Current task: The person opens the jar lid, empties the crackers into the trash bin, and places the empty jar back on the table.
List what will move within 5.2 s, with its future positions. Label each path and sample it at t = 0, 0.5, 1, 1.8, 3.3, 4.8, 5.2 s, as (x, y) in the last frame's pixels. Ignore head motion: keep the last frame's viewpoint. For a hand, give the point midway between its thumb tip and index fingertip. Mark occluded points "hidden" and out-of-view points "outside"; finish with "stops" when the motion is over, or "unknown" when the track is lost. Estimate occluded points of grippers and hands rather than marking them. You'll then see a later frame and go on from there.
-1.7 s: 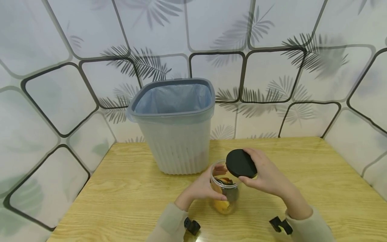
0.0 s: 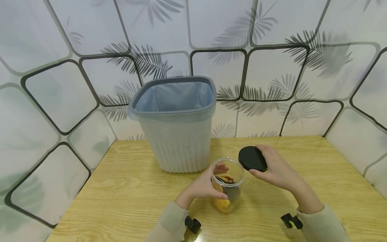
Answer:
black round jar lid: (253, 160) (252, 163) (248, 167) (247, 172) (248, 178) (252, 185) (252, 186)
right hand: (252, 158) (250, 161) (247, 164) (245, 170) (247, 176) (251, 184) (251, 185)

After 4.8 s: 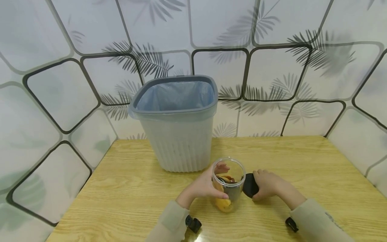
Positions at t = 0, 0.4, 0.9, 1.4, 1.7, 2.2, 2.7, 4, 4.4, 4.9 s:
right hand: (252, 184) (252, 185) (251, 182) (253, 168) (252, 156) (246, 141) (236, 127) (214, 98) (212, 98) (211, 98)

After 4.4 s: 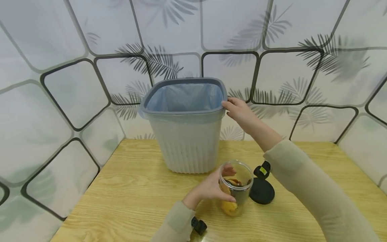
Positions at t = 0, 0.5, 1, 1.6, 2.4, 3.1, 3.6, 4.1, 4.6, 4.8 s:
clear plastic jar: (235, 190) (235, 189) (235, 188) (227, 187) (185, 180) (146, 166) (134, 151) (118, 130) (120, 109) (124, 99)
bunch of crackers: (233, 196) (233, 196) (233, 196) (227, 191) (185, 186) (148, 173) (137, 159) (122, 141) (120, 121) (122, 112)
left hand: (234, 182) (235, 181) (235, 181) (228, 179) (185, 175) (146, 160) (129, 148) (117, 125) (120, 103) (127, 95)

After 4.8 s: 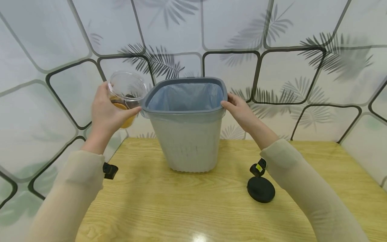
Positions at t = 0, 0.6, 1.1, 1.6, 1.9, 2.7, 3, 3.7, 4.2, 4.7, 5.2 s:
clear plastic jar: (126, 98) (141, 85) (149, 87) (152, 86) (153, 84) (159, 81) (160, 80) (169, 82) (168, 81) (167, 80) (165, 80)
bunch of crackers: (123, 111) (135, 90) (140, 90) (142, 86) (151, 88) (172, 104) (173, 106) hidden hidden hidden hidden
left hand: (128, 95) (150, 82) (164, 88) (168, 90) (171, 84) (173, 89) (174, 91) (186, 97) (185, 97) (185, 96) (183, 93)

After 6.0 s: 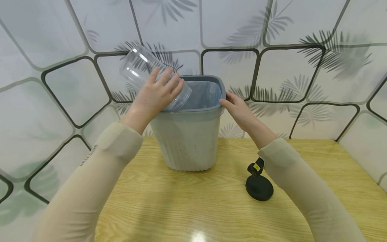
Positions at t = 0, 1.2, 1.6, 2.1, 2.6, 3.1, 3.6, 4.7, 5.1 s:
clear plastic jar: (155, 79) (142, 84) (138, 85) (136, 84) (130, 88) (121, 103) (119, 131) (146, 167) (156, 169)
left hand: (173, 85) (159, 86) (155, 85) (148, 83) (133, 87) (121, 99) (121, 128) (146, 165) (157, 167)

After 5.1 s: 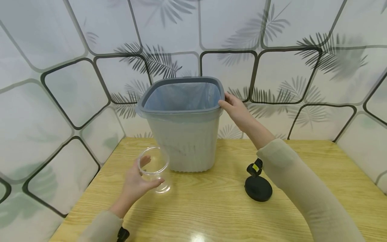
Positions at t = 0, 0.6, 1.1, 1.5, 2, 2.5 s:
clear plastic jar: (155, 170) (174, 171) (194, 170) (207, 169) (219, 174) (222, 179)
left hand: (156, 168) (174, 169) (193, 169) (207, 167) (218, 170) (222, 174)

